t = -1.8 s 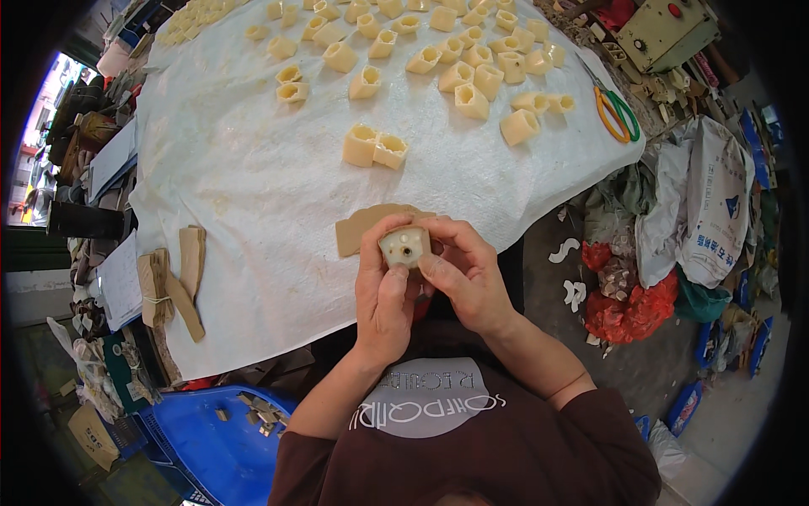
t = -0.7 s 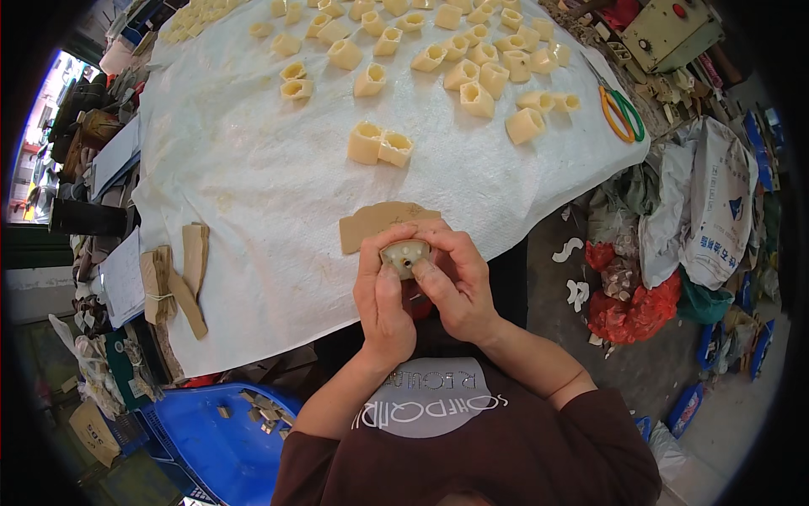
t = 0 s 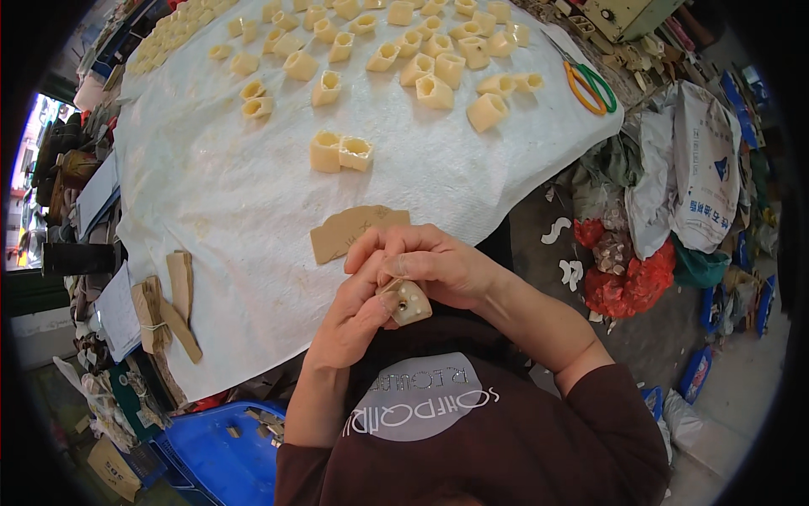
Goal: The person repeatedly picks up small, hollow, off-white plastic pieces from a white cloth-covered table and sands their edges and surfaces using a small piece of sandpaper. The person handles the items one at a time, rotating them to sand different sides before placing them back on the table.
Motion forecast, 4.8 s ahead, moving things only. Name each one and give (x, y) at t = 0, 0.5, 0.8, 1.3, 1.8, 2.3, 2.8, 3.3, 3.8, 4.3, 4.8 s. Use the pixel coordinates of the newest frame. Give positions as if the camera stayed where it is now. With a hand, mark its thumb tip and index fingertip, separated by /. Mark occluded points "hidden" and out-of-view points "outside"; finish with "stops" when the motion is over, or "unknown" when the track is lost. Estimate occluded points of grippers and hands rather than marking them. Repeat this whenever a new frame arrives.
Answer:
plastic heel block wrapped in tan leather: (407, 302) (402, 282) (401, 281) (390, 277) (354, 252) (225, 421) hidden hidden hidden hidden hidden
hollow off-white plastic heel block: (355, 154) (355, 154) (355, 154) (355, 154) (355, 154) (355, 154) (355, 154) (355, 154) (365, 154) (340, 144) (315, 157)
curved tan leather piece: (351, 228) (351, 228) (351, 228) (351, 228) (351, 228) (333, 235) (336, 230) (431, 164) (482, 165) (474, 169) (476, 169)
left hand: (388, 294)/(411, 269) (381, 270)/(407, 247) (383, 271)/(404, 251) (359, 257)/(387, 236) (313, 251)/(360, 230) (229, 416)/(216, 414) (221, 408)/(202, 408) (349, 245)/(353, 214) (349, 162)/(367, 132) (333, 163)/(329, 133) (324, 170)/(306, 151)
right hand: (393, 261)/(391, 282) (397, 254)/(374, 261) (399, 261)/(373, 259) (402, 269)/(365, 249) (402, 230)/(370, 215) (357, 258)/(354, 238) (363, 244)/(358, 232) (431, 173)/(434, 164) (486, 161)/(492, 152) (475, 165)/(482, 155) (477, 167)/(483, 156)

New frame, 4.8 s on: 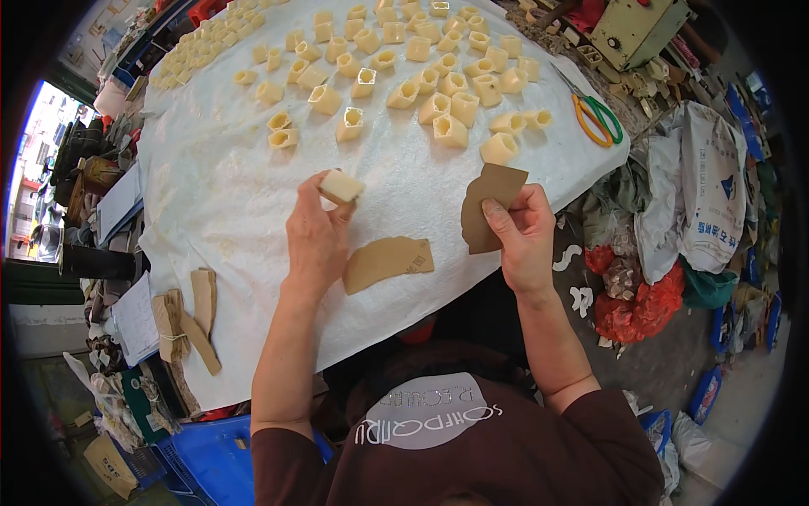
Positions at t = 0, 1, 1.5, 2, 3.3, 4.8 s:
hollow off-white plastic heel block: (340, 188) (360, 296) (379, 322) (384, 325) (389, 313) (392, 323)
curved tan leather piece: (488, 206) (421, 306) (420, 316) (422, 317) (417, 304) (442, 289)
left hand: (348, 202)/(331, 182) (376, 311)/(350, 277) (392, 337)/(380, 308) (397, 343)/(386, 309) (399, 324)/(392, 293) (407, 341)/(397, 326)
right hand: (489, 205)/(495, 194) (417, 313)/(417, 297) (405, 327)/(410, 311) (410, 327)/(411, 310) (414, 331)/(394, 288) (414, 304)/(406, 301)

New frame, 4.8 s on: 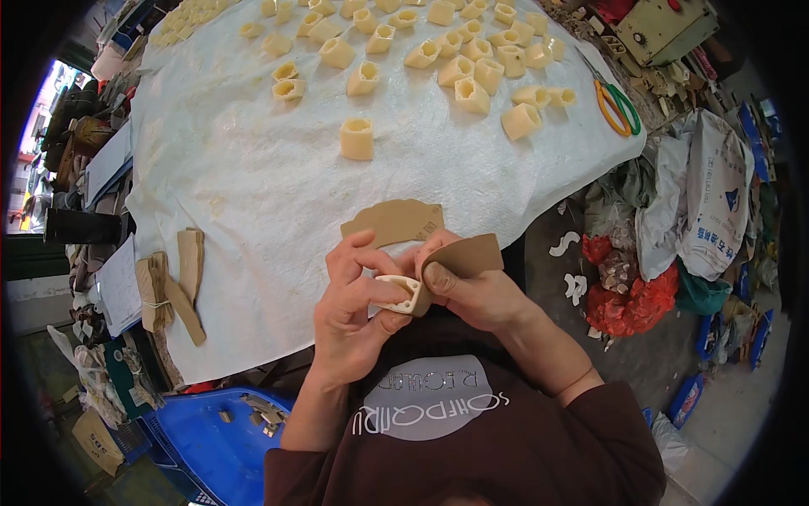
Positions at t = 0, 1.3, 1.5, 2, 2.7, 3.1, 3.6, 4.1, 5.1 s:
hollow off-white plastic heel block: (402, 295) (403, 289) (406, 296) (401, 265) (402, 281) (402, 275) (414, 282) (414, 291) (407, 270)
curved tan leather piece: (455, 261) (447, 263) (441, 272) (433, 262) (412, 268) (404, 274) (415, 282) (415, 291) (408, 270)
left hand: (416, 315)/(408, 298) (423, 306)/(399, 269) (424, 310)/(409, 271) (434, 284)/(386, 245) (422, 291)/(400, 247) (424, 288)/(400, 253) (434, 294)/(406, 265) (447, 301)/(403, 272) (437, 266)/(402, 258)
right hand: (429, 274)/(418, 270) (440, 276)/(443, 268) (430, 281)/(434, 276) (427, 271)/(437, 260) (417, 307)/(434, 283) (424, 287)/(437, 273) (434, 281)/(440, 254) (436, 270)/(405, 235) (423, 279)/(409, 243)

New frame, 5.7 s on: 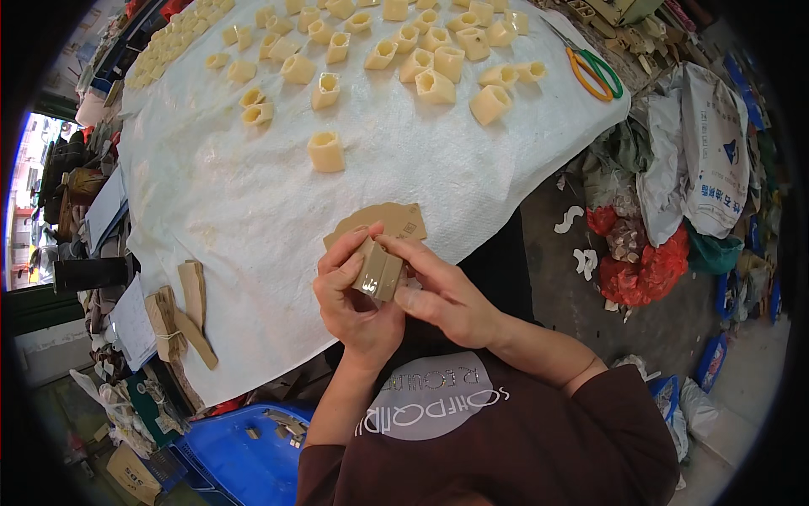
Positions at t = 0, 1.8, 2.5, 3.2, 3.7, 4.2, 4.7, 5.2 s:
hollow off-white plastic heel block: (378, 272) (396, 277) (395, 282) (390, 288) (390, 293) (389, 285) (387, 288) (404, 280)
left hand: (413, 268)/(363, 260) (399, 316)/(396, 228) (375, 295)/(401, 234) (391, 299)/(410, 250) (366, 283)/(404, 247) (331, 262)/(400, 240) (343, 267)/(394, 240) (366, 269)/(391, 225)
right hand: (395, 301)/(380, 243) (400, 296)/(384, 270) (418, 285)/(381, 261) (405, 306)/(388, 276) (397, 299)/(380, 267) (395, 303)/(385, 261) (410, 286)/(391, 261) (404, 276)/(395, 264)

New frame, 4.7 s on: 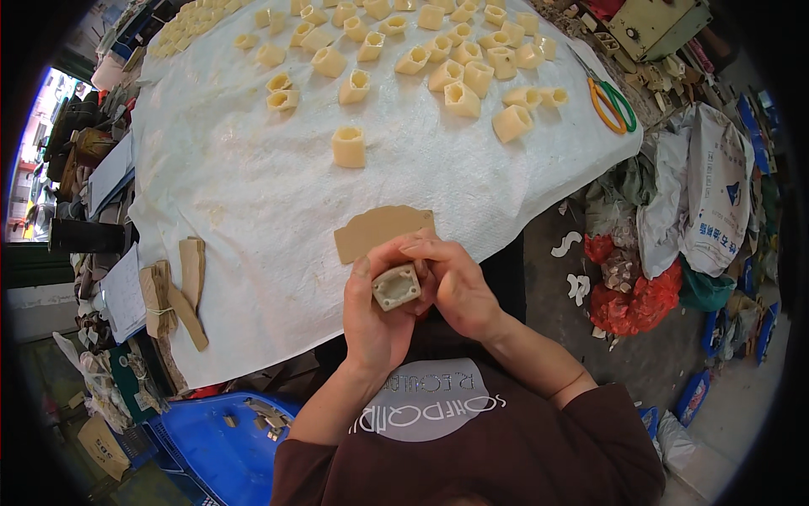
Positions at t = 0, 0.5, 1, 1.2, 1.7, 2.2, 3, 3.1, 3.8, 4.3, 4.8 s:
hollow off-white plastic heel block: (397, 287) (415, 281) (403, 245) (405, 253) (403, 266) (401, 261) (416, 284) (433, 299) (437, 315) (434, 294) (431, 288)
left hand: (356, 262)/(408, 241) (381, 266)/(406, 227) (405, 264)/(385, 210) (405, 270)/(403, 222) (375, 267)/(405, 229) (384, 268)/(396, 228) (412, 304)/(428, 261) (423, 312)/(435, 268) (419, 314)/(440, 274) (424, 290)/(442, 263) (410, 271)/(436, 263)
right hand: (421, 287)/(404, 261) (416, 277)/(408, 265) (417, 271)/(412, 222) (423, 273)/(415, 235) (425, 268)/(410, 247) (423, 263)/(408, 242) (440, 243)/(418, 251) (424, 248)/(409, 269) (430, 282)/(427, 297) (438, 266)/(410, 272) (447, 268)/(403, 267)

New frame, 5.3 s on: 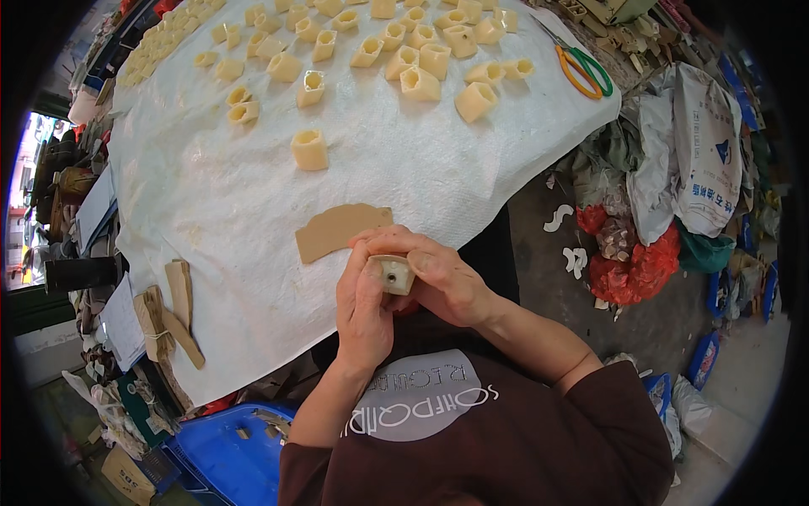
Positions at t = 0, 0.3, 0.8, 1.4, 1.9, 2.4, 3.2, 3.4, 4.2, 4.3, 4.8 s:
hollow off-white plastic heel block: (392, 275) (386, 264) (383, 258) (310, 296) (262, 419) hidden hidden hidden hidden hidden hidden
hollow off-white plastic heel block: (310, 151) (310, 151) (310, 151) (310, 151) (310, 151) (310, 151) (307, 144) (266, 159) (345, 300) (347, 300) (351, 304)
curved tan leather piece: (340, 228) (340, 228) (340, 228) (340, 228) (318, 240) (321, 227) (434, 167) (434, 177) (380, 294) stops
left hand: (372, 266)/(395, 238) (356, 261)/(392, 237) (356, 265)/(383, 238) (282, 314)/(301, 278) (265, 418)/(264, 413) (237, 373)/(226, 365) (321, 158)/(314, 128) (276, 168)/(259, 147) (363, 322)/(346, 273) stops
right hand: (412, 257)/(371, 253) (407, 253)/(371, 238) (403, 266)/(373, 238) (388, 248)/(380, 217) (346, 255)/(340, 238) (345, 230)/(342, 223) (431, 171)/(436, 145) (431, 176)/(433, 155) (377, 304)/(382, 288) stops

